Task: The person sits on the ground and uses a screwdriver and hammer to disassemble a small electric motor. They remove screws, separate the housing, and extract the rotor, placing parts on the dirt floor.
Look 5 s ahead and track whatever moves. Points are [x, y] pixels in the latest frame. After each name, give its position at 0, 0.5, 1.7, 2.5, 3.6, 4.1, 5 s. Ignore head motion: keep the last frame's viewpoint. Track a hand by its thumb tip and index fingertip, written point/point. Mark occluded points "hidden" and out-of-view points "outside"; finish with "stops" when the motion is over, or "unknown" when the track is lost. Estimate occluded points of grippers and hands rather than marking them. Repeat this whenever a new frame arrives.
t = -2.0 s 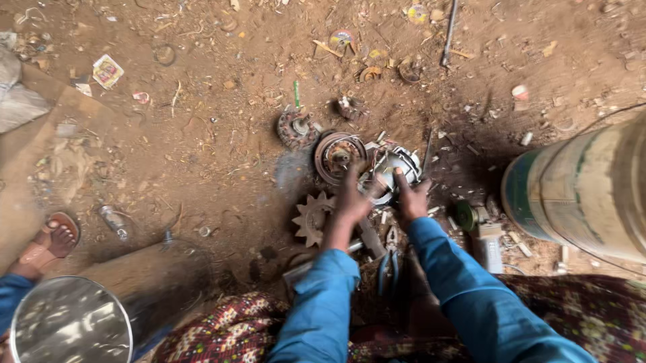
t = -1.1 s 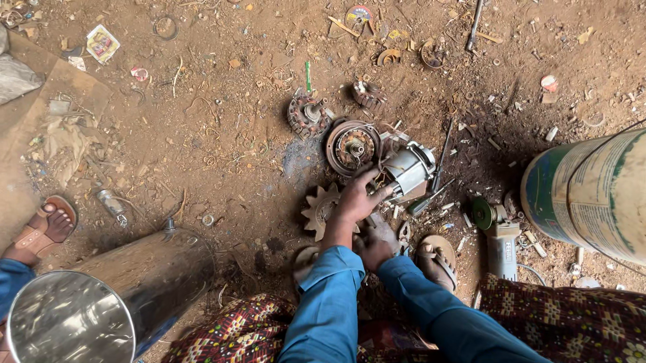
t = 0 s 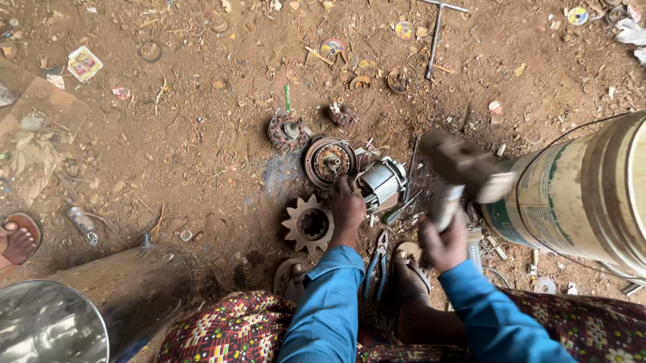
small silver electric motor: [383, 183] [379, 176] [381, 179] [387, 168] [386, 175] [377, 178] [339, 145]
hammer with metal handle: [457, 187] [396, 199] [573, 170] [516, 141] [433, 226] [426, 224] [426, 224]
left hand: [356, 192]/[343, 172] [354, 182]/[350, 171] [359, 186]/[353, 169] [380, 192]/[359, 167] [399, 177]/[357, 155] [389, 176]/[354, 161] [312, 145]/[329, 138]
right hand: [422, 219]/[437, 196] [396, 238]/[405, 222] [475, 217]/[497, 190] [465, 197]/[474, 184] [454, 260]/[460, 242] [389, 236]/[388, 217] [404, 194]/[408, 187]

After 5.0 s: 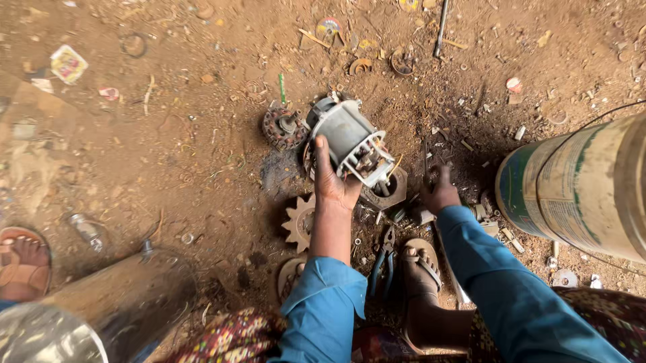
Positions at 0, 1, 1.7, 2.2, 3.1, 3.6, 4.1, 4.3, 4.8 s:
small silver electric motor: [348, 139] [345, 259] [345, 262] [349, 263] [349, 246] [357, 240] [365, 261] [366, 259] [364, 248]
long black-handled screwdriver: [427, 176] outside outside outside outside outside outside outside outside
left hand: [318, 143]/[337, 130] [329, 275]/[314, 233] [325, 272]/[317, 234] [328, 274]/[321, 234] [349, 263]/[335, 223] [351, 259]/[333, 218] [342, 279]/[333, 231] [345, 277]/[335, 231] [354, 268]/[338, 223]
right hand: [422, 185]/[427, 177] outside/[448, 360] [457, 358]/[439, 345] outside/[444, 357] outside outside outside outside outside

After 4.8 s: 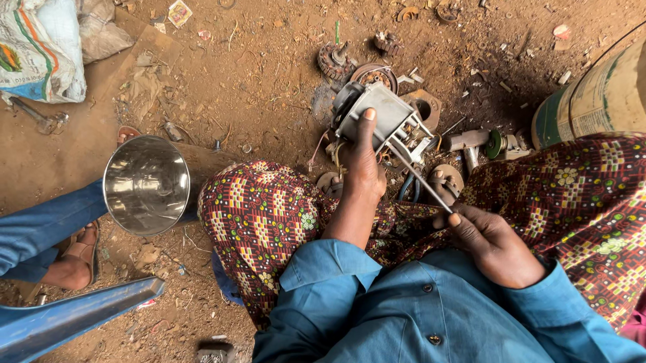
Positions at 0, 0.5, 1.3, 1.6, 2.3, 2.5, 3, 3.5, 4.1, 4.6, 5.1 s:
long black-handled screwdriver: [440, 201] [444, 197] [455, 192] [467, 193] [483, 178] [481, 177] [475, 183] [483, 180] [483, 182] [477, 188] [477, 185]
right hand: [453, 221]/[437, 228] [454, 218]/[453, 217] [467, 212]/[470, 198] [490, 228]/[485, 195] [517, 195]/[525, 169] [508, 201]/[538, 173] [514, 212]/[539, 195] [544, 199]/[557, 206] [546, 205]/[558, 210] [522, 217]/[547, 209] [522, 213]/[568, 203]

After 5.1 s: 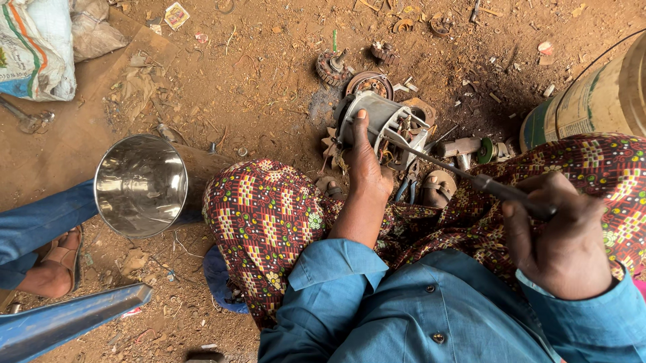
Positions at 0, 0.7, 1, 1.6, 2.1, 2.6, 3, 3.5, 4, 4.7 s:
small silver electric motor: [380, 123] [381, 129] [381, 134] [382, 133] [389, 136] [384, 132] stops
long black-handled screwdriver: [468, 177] [471, 179] [469, 184] [472, 180] [444, 192] [479, 187] stops
left hand: [360, 113]/[360, 116] [359, 119]/[364, 120] [360, 121]/[364, 118] [361, 121]/[366, 127] [367, 124]/[372, 130] [361, 122]/[370, 124] [362, 122]/[370, 124] [364, 122]/[369, 125] [363, 123]/[370, 126] [361, 125]/[363, 130]
right hand: [510, 202]/[550, 189] [508, 212]/[541, 190] [503, 212]/[524, 200] [517, 198]/[536, 188] [476, 220]/[481, 207] [526, 207]/[521, 193] [521, 207]/[514, 197] [532, 198]/[513, 197] [533, 196]/[512, 198] [528, 199]/[516, 195]

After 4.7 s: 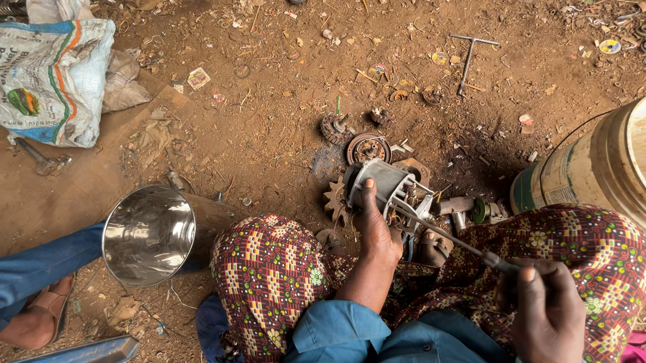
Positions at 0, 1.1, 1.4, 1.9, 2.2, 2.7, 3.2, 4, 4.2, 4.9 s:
small silver electric motor: [385, 189] [384, 186] [384, 186] [385, 184] [386, 184] [386, 184] [386, 184] [387, 184] [385, 180] [382, 170]
long black-handled screwdriver: [479, 254] [473, 256] [472, 253] [477, 250] [475, 250] [475, 250] [477, 245] [525, 250] [480, 231] [439, 203]
left hand: [367, 182]/[368, 182] [365, 180]/[366, 178] [364, 179]/[368, 177] [365, 178]/[369, 176] [364, 177]/[369, 176] [364, 178]/[369, 177] [364, 177]/[370, 175] [366, 178]/[367, 176] [369, 178]/[372, 173] [389, 175]/[385, 166]
right hand: [529, 268]/[517, 263] [507, 288]/[535, 266] [516, 273]/[557, 254] [517, 279]/[555, 263] [507, 282]/[544, 261] [513, 287]/[563, 263] [524, 276]/[564, 247] [564, 261]/[578, 252] [457, 227]/[452, 222] [419, 191]/[415, 196]

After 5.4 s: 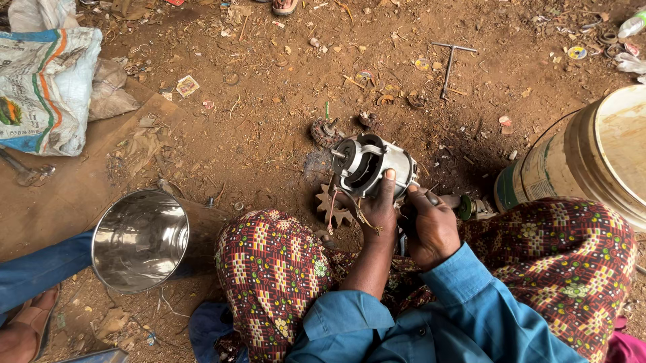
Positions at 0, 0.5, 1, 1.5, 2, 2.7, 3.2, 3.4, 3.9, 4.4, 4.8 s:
long black-handled screwdriver: [430, 199] [433, 205] [413, 221] [402, 232] stops
left hand: [388, 174]/[345, 168] [394, 176]/[346, 166] [383, 185]/[365, 173] [378, 186]/[365, 174] [377, 187]/[363, 174] [381, 187]/[367, 172] [379, 184]/[360, 169] [378, 184]/[362, 169] stops
right hand: [414, 189]/[409, 190] [415, 195]/[410, 196] [410, 198]/[399, 196] [407, 199]/[398, 197] [405, 196]/[396, 195] [407, 199]/[399, 197] [406, 198]/[398, 197] [405, 202]/[399, 200] [405, 196]/[398, 202] stops

